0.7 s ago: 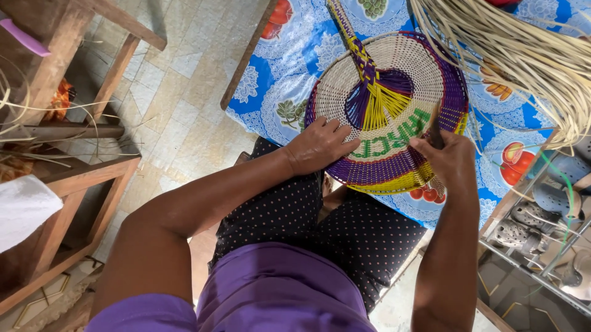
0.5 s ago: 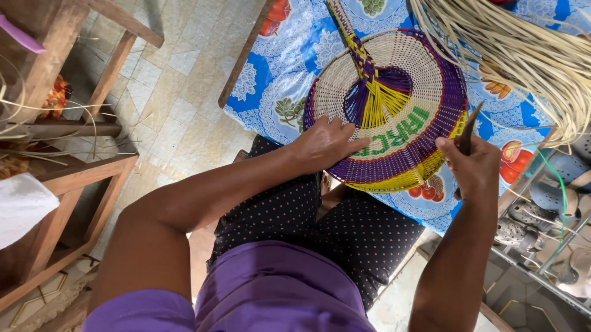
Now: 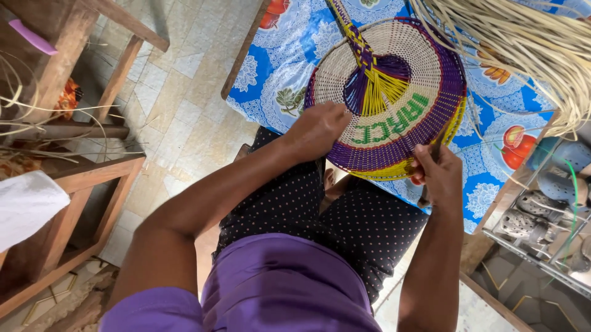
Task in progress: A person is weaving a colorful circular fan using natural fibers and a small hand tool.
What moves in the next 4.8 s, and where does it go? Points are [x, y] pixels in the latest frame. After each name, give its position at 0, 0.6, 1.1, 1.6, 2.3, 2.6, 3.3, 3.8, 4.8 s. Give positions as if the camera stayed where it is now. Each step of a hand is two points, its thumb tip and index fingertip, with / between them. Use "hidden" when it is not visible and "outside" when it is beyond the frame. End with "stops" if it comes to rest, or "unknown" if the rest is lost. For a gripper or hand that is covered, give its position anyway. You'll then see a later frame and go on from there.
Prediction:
colorful woven circular fan: [386, 98] [386, 95] [390, 94] [391, 93] [390, 96] [391, 96] stops
small dark knife: [436, 152] [444, 137] [428, 132] [413, 129] [415, 131] [417, 129] [391, 126] stops
left hand: [343, 121]/[345, 122] [329, 149]/[320, 132] [338, 134]/[339, 139] [345, 139]/[356, 138] [344, 141]/[356, 139] [345, 141]/[352, 139] [348, 143]/[343, 139] [316, 137]/[314, 136] [332, 140]/[332, 143]
right hand: [416, 147]/[415, 156] [423, 142]/[430, 150] [405, 142]/[423, 154] [400, 141]/[408, 148] [392, 143]/[403, 150] [390, 144]/[400, 151] [376, 143]/[389, 147] [381, 139]/[392, 148] [383, 140]/[394, 151]

